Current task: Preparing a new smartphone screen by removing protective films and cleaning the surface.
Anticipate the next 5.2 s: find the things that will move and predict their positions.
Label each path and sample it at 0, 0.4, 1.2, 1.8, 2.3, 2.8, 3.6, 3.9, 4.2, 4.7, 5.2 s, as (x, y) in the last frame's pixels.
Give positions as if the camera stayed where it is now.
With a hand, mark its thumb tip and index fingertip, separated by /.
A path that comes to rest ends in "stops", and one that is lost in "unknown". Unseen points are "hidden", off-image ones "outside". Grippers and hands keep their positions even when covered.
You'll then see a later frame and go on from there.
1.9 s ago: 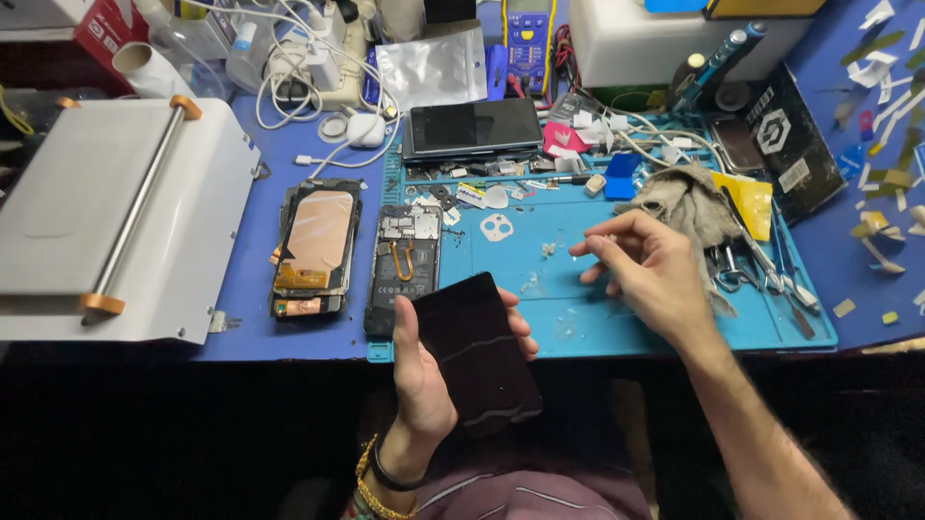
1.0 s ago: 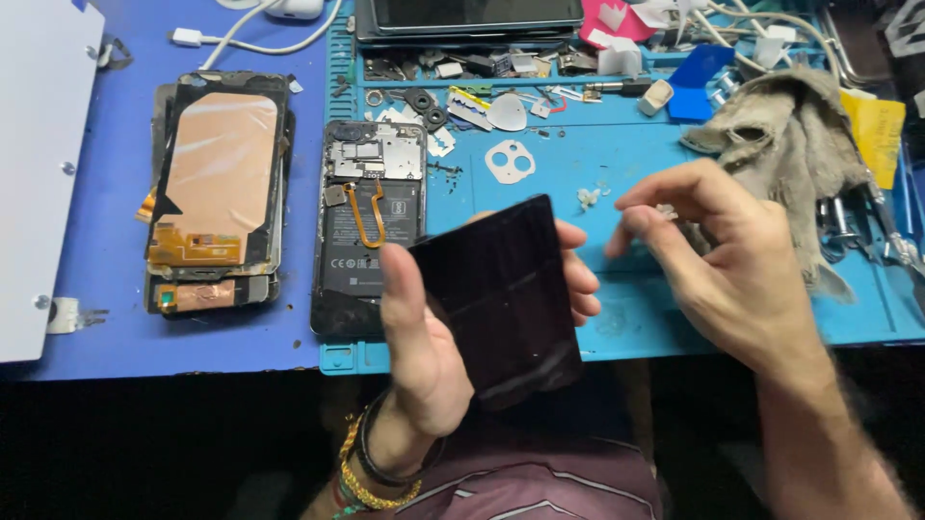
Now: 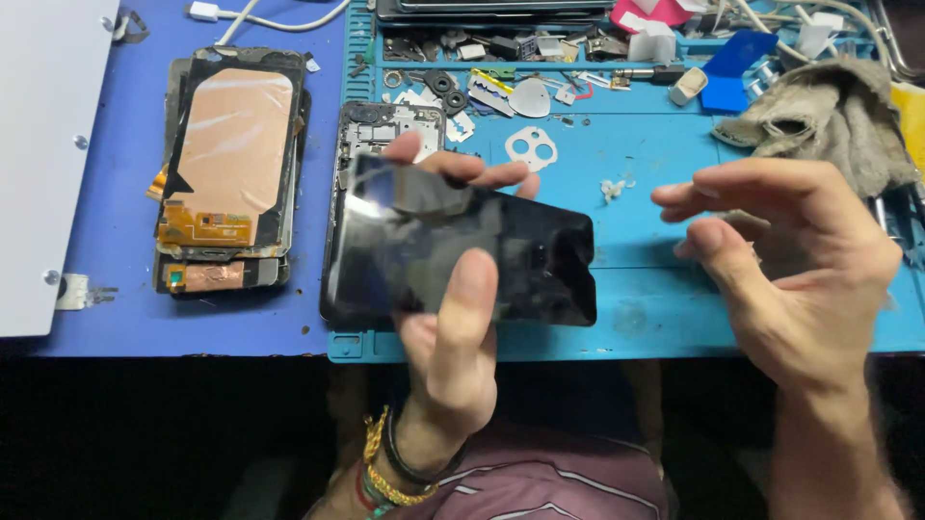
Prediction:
black smartphone screen panel: (460, 253) (605, 364) (834, 280) (818, 286) (744, 289) (749, 285) (616, 301) (636, 299) stops
small translucent piece of adhesive: (723, 253) (734, 271) hidden hidden (806, 219) (820, 216) hidden hidden hidden hidden hidden
left hand: (476, 256)/(419, 144) (720, 484)/(576, 466) (563, 228)/(571, 259) (566, 178)/(571, 200) (599, 168)/(591, 172) (596, 174)/(593, 164) (546, 159)/(559, 158) (585, 176)/(569, 191) (579, 176)/(589, 177) (633, 181)/(625, 178) (634, 167)/(630, 175)
right hand: (691, 218)/(715, 177) (688, 295)/(709, 249) (906, 182)/(883, 157) (875, 194)/(886, 153) (709, 215)/(749, 170) (729, 211)/(773, 165) (559, 262)/(558, 226) (713, 198)/(744, 169) (747, 204)/(778, 182) (720, 211)/(740, 191) (722, 207)/(710, 183)

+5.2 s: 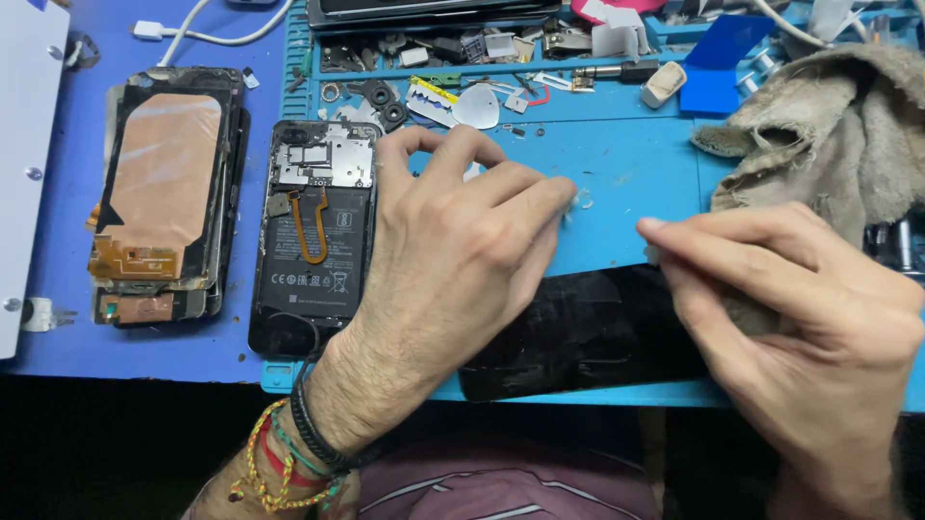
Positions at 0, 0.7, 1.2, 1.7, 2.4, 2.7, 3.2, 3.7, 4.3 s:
off-white wad of adhesive: hidden hidden hidden (614, 256) (632, 283) (630, 273) (493, 167) (494, 192) (513, 192)
left hand: (561, 196)/(557, 204) (567, 231)/(560, 206) (541, 205)/(555, 181) (604, 261)/(621, 202) (619, 275)/(648, 223) (609, 262)/(643, 219) (466, 176)/(448, 128) (454, 189)/(455, 163) (487, 194)/(479, 169)
right hand: (667, 243)/(649, 216) (653, 241)/(653, 219) (655, 252)/(708, 137) (657, 270)/(698, 206) (638, 280)/(646, 262) (639, 279)/(671, 265) (661, 209)/(641, 188) (673, 214)/(620, 204) (609, 137)/(576, 141)

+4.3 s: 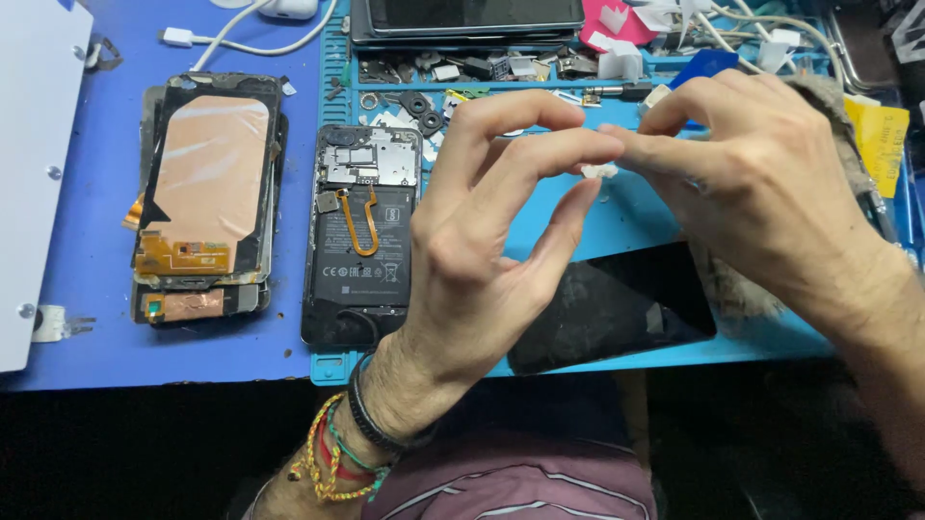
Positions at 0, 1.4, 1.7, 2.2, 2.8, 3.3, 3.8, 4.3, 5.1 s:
off-white wad of adhesive: (598, 170) (622, 181) (627, 187) (620, 181) (616, 180) (617, 184) (612, 184) (603, 174) (610, 181)
small translucent piece of adhesive: hidden hidden (650, 188) (682, 170) (673, 168) hidden hidden hidden hidden
left hand: (588, 168)/(606, 141) (604, 179)/(587, 130) (608, 181)/(590, 139) (602, 181)/(582, 140) (598, 181)/(581, 146) (599, 181)/(580, 149) (596, 180)/(579, 146) (589, 173)/(569, 147) (601, 177)/(580, 158)
right hand: (634, 139)/(610, 141) (640, 190)/(696, 119) (655, 187)/(706, 126) (683, 174)/(736, 132) (696, 169)/(693, 152) (633, 184)/(640, 169) (665, 175)/(660, 191) (628, 164)/(633, 156) (630, 187)/(606, 173)

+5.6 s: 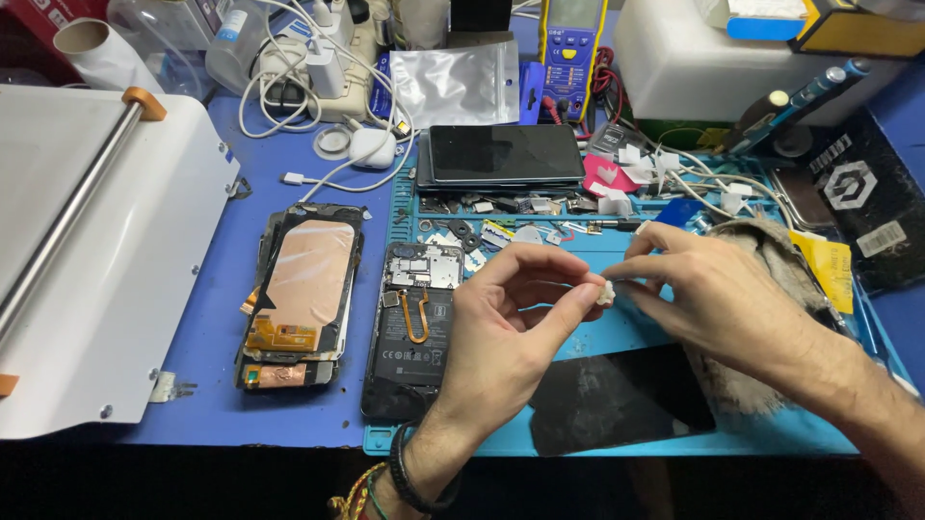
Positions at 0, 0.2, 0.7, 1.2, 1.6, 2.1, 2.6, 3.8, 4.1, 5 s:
off-white wad of adhesive: (604, 293) (602, 295) (596, 287) (598, 287) (599, 289) (602, 290) (599, 288) (615, 297) (627, 312) (630, 252)
left hand: (600, 289)/(585, 275) (600, 290)/(585, 277) (587, 283)/(583, 273) (590, 289)/(600, 271) (589, 288)/(594, 276) (591, 290)/(596, 278) (592, 289)/(594, 276) (607, 302)/(606, 291) (615, 314)/(628, 292) (669, 433)/(612, 263)
right hand: (620, 293)/(602, 279) (617, 284)/(629, 279) (610, 286)/(596, 260) (604, 275)/(609, 238) (614, 272)/(627, 244) (611, 292)/(615, 261) (628, 280)/(642, 252) (623, 299)/(628, 256) (632, 328)/(601, 296) (699, 301)/(701, 305)

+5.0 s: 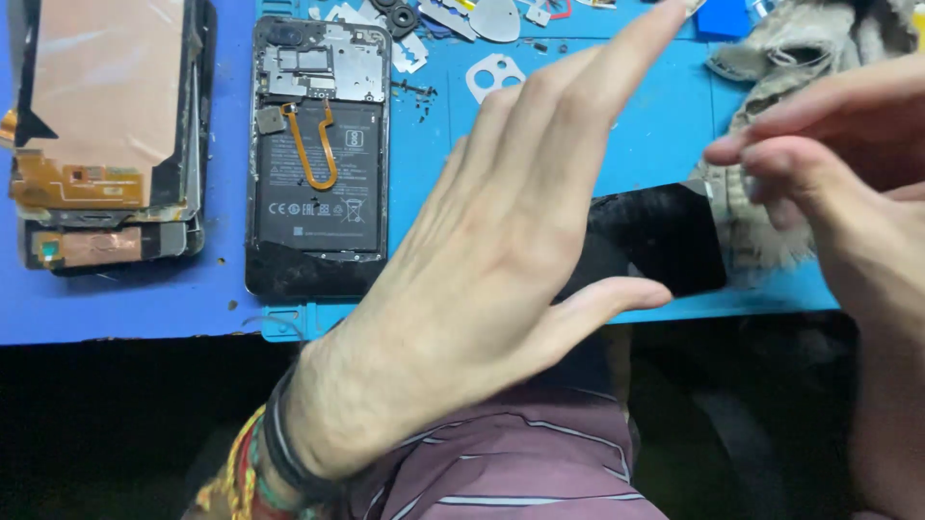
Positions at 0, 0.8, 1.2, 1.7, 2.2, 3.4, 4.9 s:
black smartphone screen panel: (622, 246) (606, 255) (582, 250) (558, 249) (560, 240) (561, 239) (578, 242)
small translucent piece of adhesive: hidden hidden (632, 239) (568, 231) hidden hidden (555, 195)
left hand: (679, 309)/(659, 23) (552, 304)/(609, 175) (577, 347)/(591, 314) (549, 314)/(581, 278) (569, 307)/(572, 287) (589, 308)/(580, 292) (562, 297)/(577, 275)
right hand: (750, 119)/(751, 125) (837, 152)/(827, 126) (648, 227)/(649, 213) (603, 223)/(575, 215) (601, 296)/(562, 192) (577, 296)/(519, 170) (627, 230)/(573, 181)

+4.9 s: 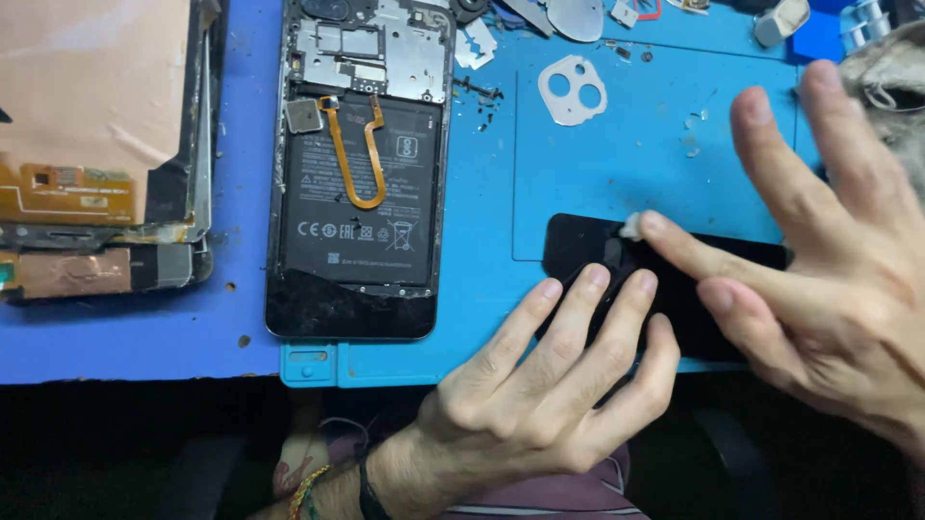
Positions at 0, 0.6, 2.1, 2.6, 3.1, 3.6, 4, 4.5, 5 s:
black smartphone screen panel: (665, 289) (662, 287) (674, 300) (644, 263) (646, 273) (662, 285) (655, 286) (645, 287) (668, 297)
small translucent piece of adhesive: (632, 227) hidden (670, 263) hidden hidden hidden (589, 223) (579, 221) (607, 224)
left hand: (649, 355)/(659, 325) (657, 357)/(664, 321) (653, 365)/(671, 332) (677, 333)/(682, 309) (661, 354)/(678, 326) (668, 388)/(690, 334) (653, 364)/(674, 328) (654, 361)/(671, 329) (661, 360)/(670, 328)
right hand: (720, 279)/(653, 213) (690, 270)/(614, 210) (672, 262)/(682, 246) (615, 281)/(582, 227) (630, 263)/(550, 222) (667, 279)/(575, 237) (654, 264)/(569, 234) (634, 257)/(553, 224) (698, 266)/(611, 232)

